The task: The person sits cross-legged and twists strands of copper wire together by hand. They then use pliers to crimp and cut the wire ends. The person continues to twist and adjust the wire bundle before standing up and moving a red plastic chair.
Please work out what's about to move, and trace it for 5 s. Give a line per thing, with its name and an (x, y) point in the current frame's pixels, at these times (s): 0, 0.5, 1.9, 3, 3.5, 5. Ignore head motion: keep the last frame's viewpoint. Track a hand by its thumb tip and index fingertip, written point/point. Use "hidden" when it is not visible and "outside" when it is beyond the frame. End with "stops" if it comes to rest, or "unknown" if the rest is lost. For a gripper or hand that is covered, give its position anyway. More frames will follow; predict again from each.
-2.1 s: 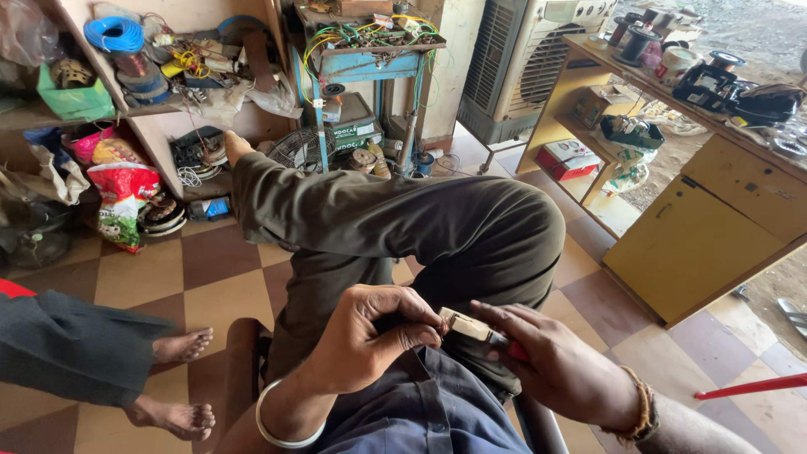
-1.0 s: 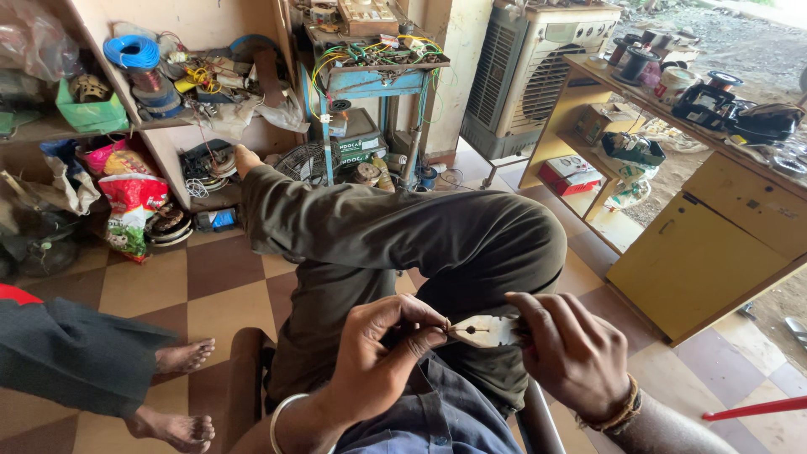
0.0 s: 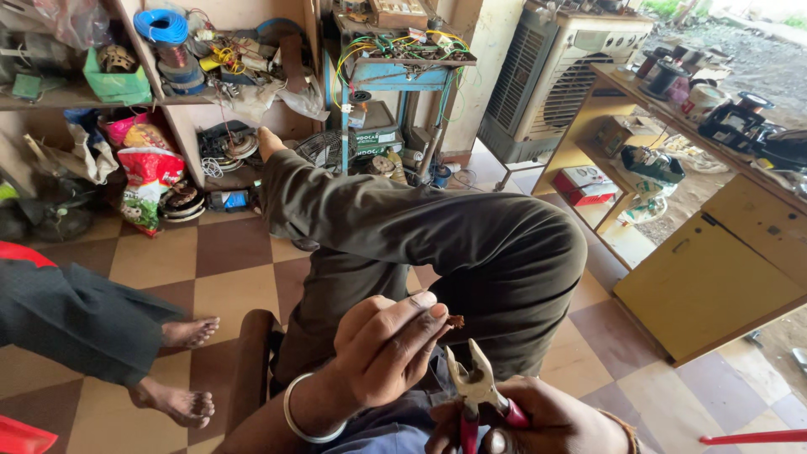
red-handled pliers: (480, 396) (480, 391) (500, 314) (501, 309) (509, 301) (468, 369)
left hand: (450, 318)/(440, 304) (446, 321)/(439, 307) (442, 319)/(447, 314) (447, 334)/(456, 325) (445, 326)/(456, 318) (447, 336)/(453, 325)
right hand: (481, 437)/(442, 419) (487, 424)/(468, 441) (517, 319)/(499, 258) (519, 289)/(514, 237) (529, 282)/(525, 232) (478, 406)/(426, 400)

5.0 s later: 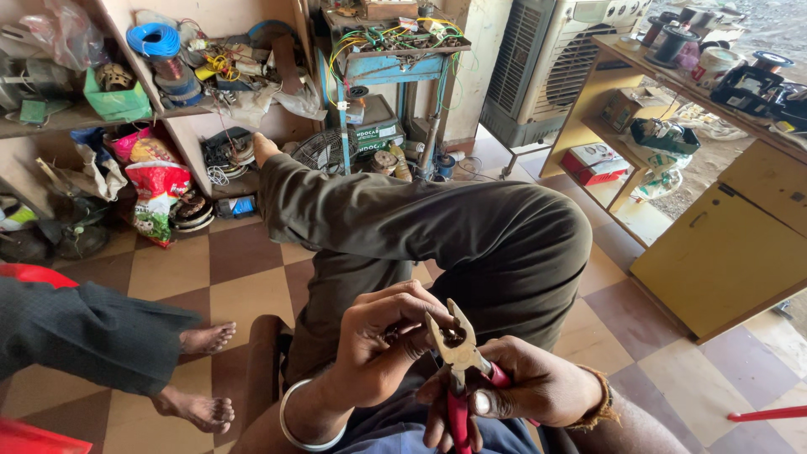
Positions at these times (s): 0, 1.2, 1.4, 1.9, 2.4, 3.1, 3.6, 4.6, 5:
red-handled pliers: (465, 366) (470, 375) (473, 372) (472, 372) (472, 367) (470, 363) (471, 364) (480, 373) (503, 360)
small copper wire bundle: (444, 333) (418, 324) (422, 323) (423, 321) (427, 320) (436, 316) (439, 317) (435, 309) (425, 310)
left hand: (442, 334)/(447, 323) (446, 331)/(454, 324) (449, 335)/(457, 327) (444, 335)/(450, 326) (442, 327)/(451, 320) (437, 319)/(449, 310) (439, 318)/(449, 311) (432, 306)/(441, 303) (413, 298)/(436, 304)
right hand: (475, 404)/(425, 399) (478, 410)/(436, 407) (473, 408)/(425, 404) (471, 400)/(429, 400) (465, 390)/(424, 391) (464, 386)/(442, 390) (463, 391)/(442, 386) (470, 396)/(435, 370) (492, 387)/(472, 368)

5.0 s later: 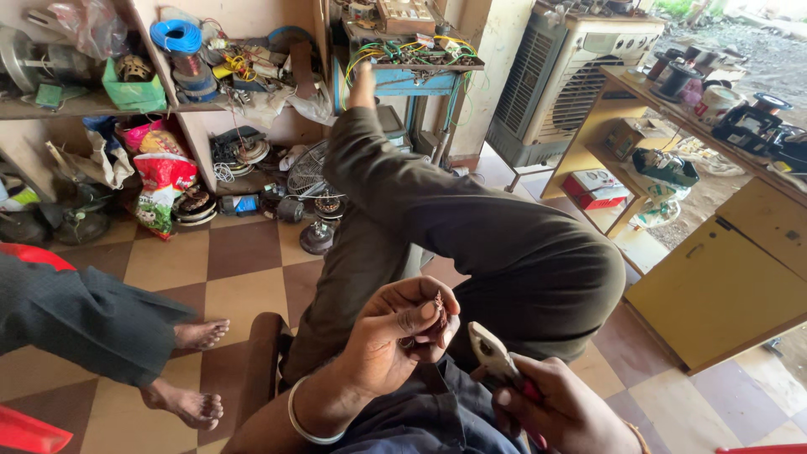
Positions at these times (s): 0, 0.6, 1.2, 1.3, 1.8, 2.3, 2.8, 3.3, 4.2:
red-handled pliers: (507, 372) (470, 374) (455, 352) (454, 351) (448, 350) (446, 345) (448, 345) (447, 338) (444, 349)
small copper wire bundle: (439, 315) (428, 302) (377, 297) (367, 298) (373, 284) (380, 295) (352, 288) (293, 276) (349, 328)
left hand: (428, 303)/(449, 311) (419, 291)/(431, 292) (366, 284)/(387, 275) (352, 285)/(374, 275) (361, 271)/(380, 269) (370, 284)/(387, 283) (336, 280)/(356, 274) (279, 281)/(300, 265) (323, 318)/(351, 302)
right hand: (496, 397)/(476, 378) (464, 386)/(474, 365) (463, 356)/(469, 346) (464, 357)/(468, 346) (457, 356)/(471, 347) (456, 353)/(466, 341) (454, 354)/(461, 333) (450, 354)/(457, 337) (450, 363)/(456, 351)

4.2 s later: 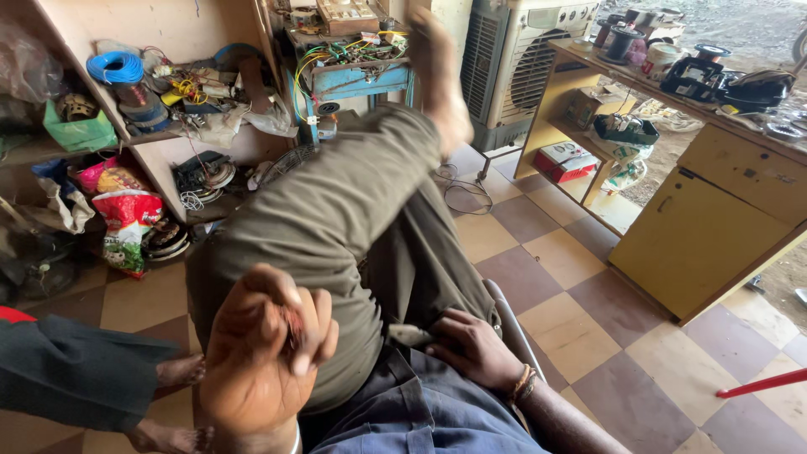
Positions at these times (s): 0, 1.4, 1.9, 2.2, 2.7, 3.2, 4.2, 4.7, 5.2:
red-handled pliers: (422, 338) hidden hidden hidden hidden hidden (435, 320) stops
small copper wire bundle: (291, 325) (375, 321) (414, 333) (416, 324) (396, 332) (429, 317) (439, 329) stops
left hand: (260, 318)/(291, 299) (355, 307)/(375, 320) (389, 320)/(405, 333) (389, 329)/(397, 334) (557, 127)/(540, 139) (445, 285)/(444, 247) (446, 351)/(435, 316) (451, 353)/(439, 320) (448, 353)/(431, 319)
right hand: (430, 352)/(436, 339) (397, 357)/(388, 344) (433, 360)/(442, 321) (421, 357)/(432, 325) (444, 350)/(445, 340) (430, 339)/(445, 323) (444, 337)/(465, 316) (449, 336)/(464, 326) (456, 344)/(471, 330)

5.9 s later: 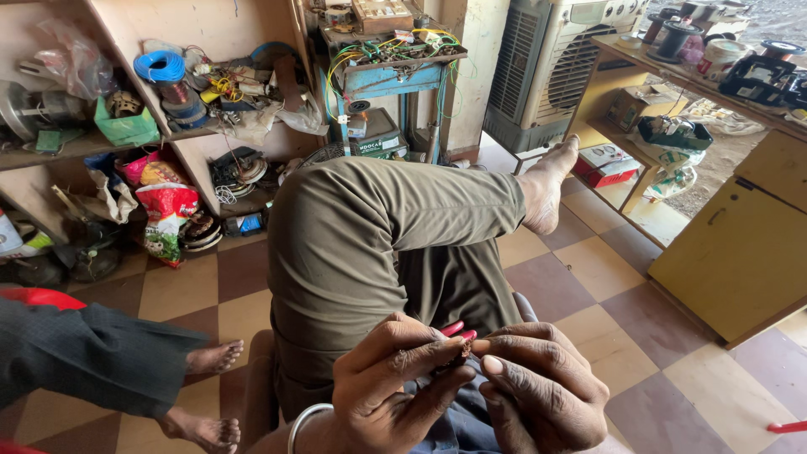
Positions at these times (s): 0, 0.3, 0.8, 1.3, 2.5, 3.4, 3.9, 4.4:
small copper wire bundle: (464, 353) (471, 352) (480, 357) (479, 358) (491, 362) (482, 359) stops
left hand: (474, 371)/(459, 340) (477, 371)/(462, 341) (483, 378)/(469, 349) (482, 378)/(469, 351) (478, 370)/(486, 355) (477, 371)/(477, 354) stops
right hand: (478, 378)/(489, 351) (481, 370)/(493, 347) (491, 363)/(500, 348) (492, 369)/(502, 352) (496, 384)/(519, 357) (528, 410)/(524, 381) (506, 415)/(504, 386) (523, 402)/(512, 372)

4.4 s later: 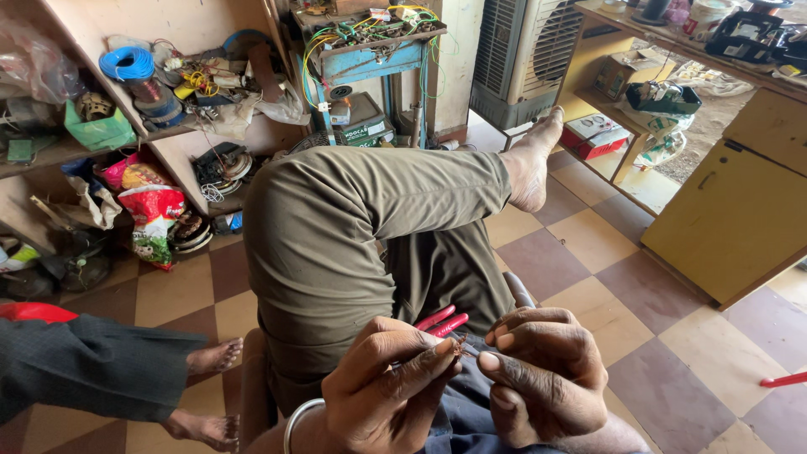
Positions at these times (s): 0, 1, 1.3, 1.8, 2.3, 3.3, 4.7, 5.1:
small copper wire bundle: (459, 344) (464, 347) (466, 348) (473, 351) (468, 348) (468, 350) (474, 347) (475, 348)
right hand: (500, 384)/(489, 355) (497, 395)/(485, 358) (490, 394)/(483, 355) (500, 385)/(496, 341) (504, 389)/(497, 340) (513, 387)/(500, 343) (473, 349)/(503, 335) (473, 352)/(495, 338)

